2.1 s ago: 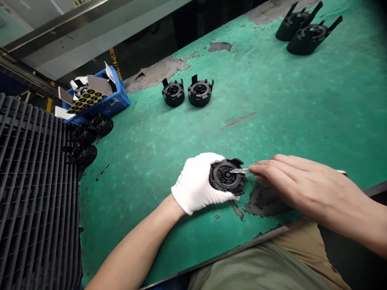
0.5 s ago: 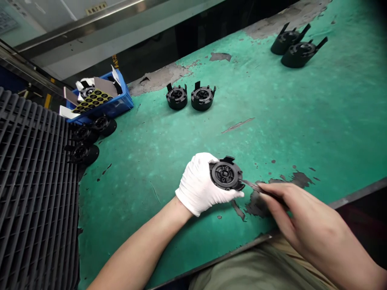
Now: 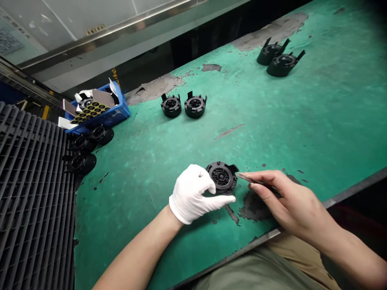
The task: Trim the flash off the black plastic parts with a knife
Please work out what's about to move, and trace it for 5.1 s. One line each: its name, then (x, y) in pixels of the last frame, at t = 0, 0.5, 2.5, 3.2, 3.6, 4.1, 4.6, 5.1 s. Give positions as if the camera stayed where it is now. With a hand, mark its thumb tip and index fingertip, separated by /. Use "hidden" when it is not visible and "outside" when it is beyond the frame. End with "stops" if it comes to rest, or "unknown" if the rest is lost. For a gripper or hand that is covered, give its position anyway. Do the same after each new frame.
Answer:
round black plastic part: (221, 178) (220, 179) (220, 180) (220, 195) (221, 192) stops
metal utility knife: (248, 179) (237, 173) (236, 184) (247, 178) (239, 182) (234, 177) (238, 182) (235, 179)
left hand: (233, 200)/(212, 188) (231, 204)/(215, 163) (239, 204)/(223, 167) (237, 235)/(220, 169) (235, 233)/(229, 171) (233, 227)/(229, 171) stops
right hand: (254, 183)/(245, 176) (245, 177)/(238, 175) (246, 189)/(241, 188) (256, 181)/(243, 176) (256, 176)/(228, 173) (248, 169)/(227, 175) (251, 171)/(227, 182) (255, 172)/(226, 175)

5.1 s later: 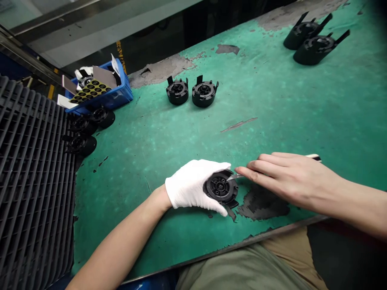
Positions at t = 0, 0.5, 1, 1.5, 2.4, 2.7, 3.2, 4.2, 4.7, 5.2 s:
metal utility knife: (238, 176) (238, 176) (237, 175) (239, 179) (248, 199) (247, 198) (247, 193) (247, 184) (245, 183) (243, 184)
left hand: (229, 222)/(233, 169) (231, 222)/(233, 169) (232, 223)/(235, 169) (230, 221)/(234, 168) (240, 226)/(233, 171) (238, 224)/(232, 170) (238, 225)/(231, 171) (235, 225)/(234, 168) stops
right hand: (260, 171)/(228, 171) (263, 171)/(232, 174) (257, 168)/(231, 172) (267, 174)/(236, 176) (255, 201)/(241, 184) (258, 199)/(245, 185) (269, 196)/(246, 183) (254, 184)/(239, 177) (277, 182)/(241, 177) (258, 178)/(243, 181)

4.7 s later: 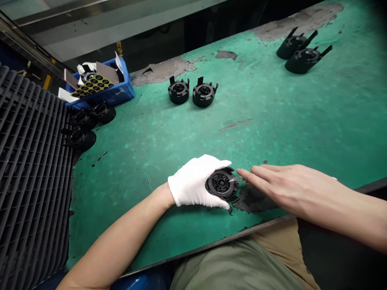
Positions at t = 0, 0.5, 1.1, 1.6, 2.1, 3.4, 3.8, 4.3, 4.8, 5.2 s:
round black plastic part: (222, 184) (222, 183) (224, 184) (222, 176) (223, 179) (224, 175) (218, 183) (219, 179) stops
metal utility knife: (241, 178) (239, 179) (254, 179) (246, 179) (246, 174) (259, 172) (245, 189) (249, 183) (244, 192) (256, 177)
left hand: (231, 217)/(231, 165) (232, 215)/(232, 166) (231, 211)/(233, 164) (231, 205)/(224, 154) (228, 200)/(229, 163) (233, 202)/(216, 170) (230, 224)/(217, 173) (227, 207)/(220, 166) (230, 210)/(219, 158) (216, 197)/(227, 155)
right hand: (270, 177)/(237, 173) (252, 173)/(238, 176) (263, 178)/(247, 171) (254, 189)/(241, 177) (265, 166)/(242, 170) (266, 176)/(248, 167) (252, 194)/(240, 181) (257, 190)/(244, 179) (247, 201)/(237, 177) (264, 184)/(249, 168)

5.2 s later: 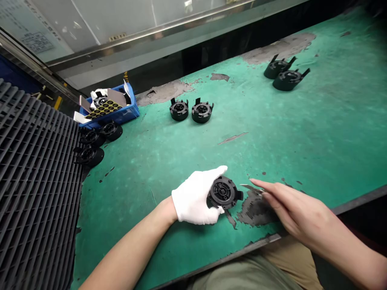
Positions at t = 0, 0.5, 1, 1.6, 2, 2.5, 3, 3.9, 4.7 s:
metal utility knife: (256, 189) (245, 186) (246, 190) (245, 190) (245, 192) (254, 195) (239, 202) (238, 197) (253, 197)
left hand: (219, 211)/(227, 168) (233, 226)/(231, 171) (230, 225)/(231, 171) (229, 225)/(232, 173) (232, 225)/(232, 177) (240, 226)/(217, 185) (236, 213)/(217, 178) (234, 209)/(218, 178) (223, 219)/(234, 174)
right hand: (264, 196)/(248, 180) (251, 187)/(241, 180) (257, 188)/(241, 184) (265, 187)/(240, 186) (266, 186)/(237, 186) (269, 198)/(248, 188) (244, 211)/(236, 191) (267, 209)/(240, 197) (265, 200)/(248, 193)

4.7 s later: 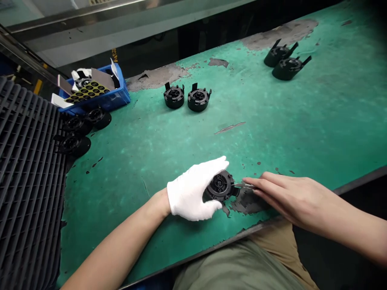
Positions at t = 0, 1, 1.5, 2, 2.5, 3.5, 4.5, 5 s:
metal utility knife: (247, 186) (240, 186) (241, 185) (239, 186) (239, 185) (237, 180) (239, 188) (240, 189)
left hand: (217, 207)/(230, 163) (227, 212)/(233, 167) (228, 211)/(234, 168) (228, 210)/(233, 169) (230, 217)/(229, 168) (236, 207)/(217, 166) (236, 196)/(220, 182) (235, 197)/(222, 178)
right hand: (259, 188)/(242, 182) (255, 188)/(237, 171) (262, 178)/(234, 181) (262, 181)/(231, 184) (249, 175)/(238, 179) (261, 181)/(237, 174) (251, 198)/(238, 185) (250, 197)/(239, 189)

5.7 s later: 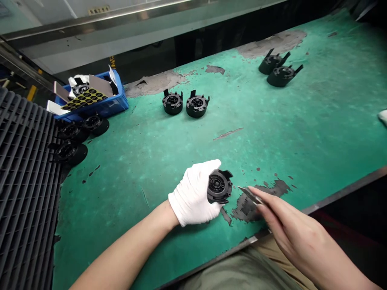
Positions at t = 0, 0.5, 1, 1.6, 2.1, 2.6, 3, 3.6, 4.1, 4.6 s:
round black plastic part: (218, 185) (219, 192) (222, 196) (222, 200) (222, 200) (222, 199) (222, 200) (221, 193) stops
metal utility knife: (254, 197) (243, 192) (243, 197) (242, 202) (243, 201) (243, 201) (241, 200) (250, 203) (244, 197) (242, 195)
left hand: (220, 199)/(219, 163) (227, 218)/(227, 173) (229, 224)/(225, 185) (230, 220)/(222, 198) (231, 224)/(222, 198) (231, 223)/(224, 198) (231, 223)/(224, 198) (230, 224)/(214, 183) (230, 212)/(221, 181) (233, 208)/(224, 190)
right hand: (259, 208)/(248, 187) (257, 200)/(241, 186) unknown

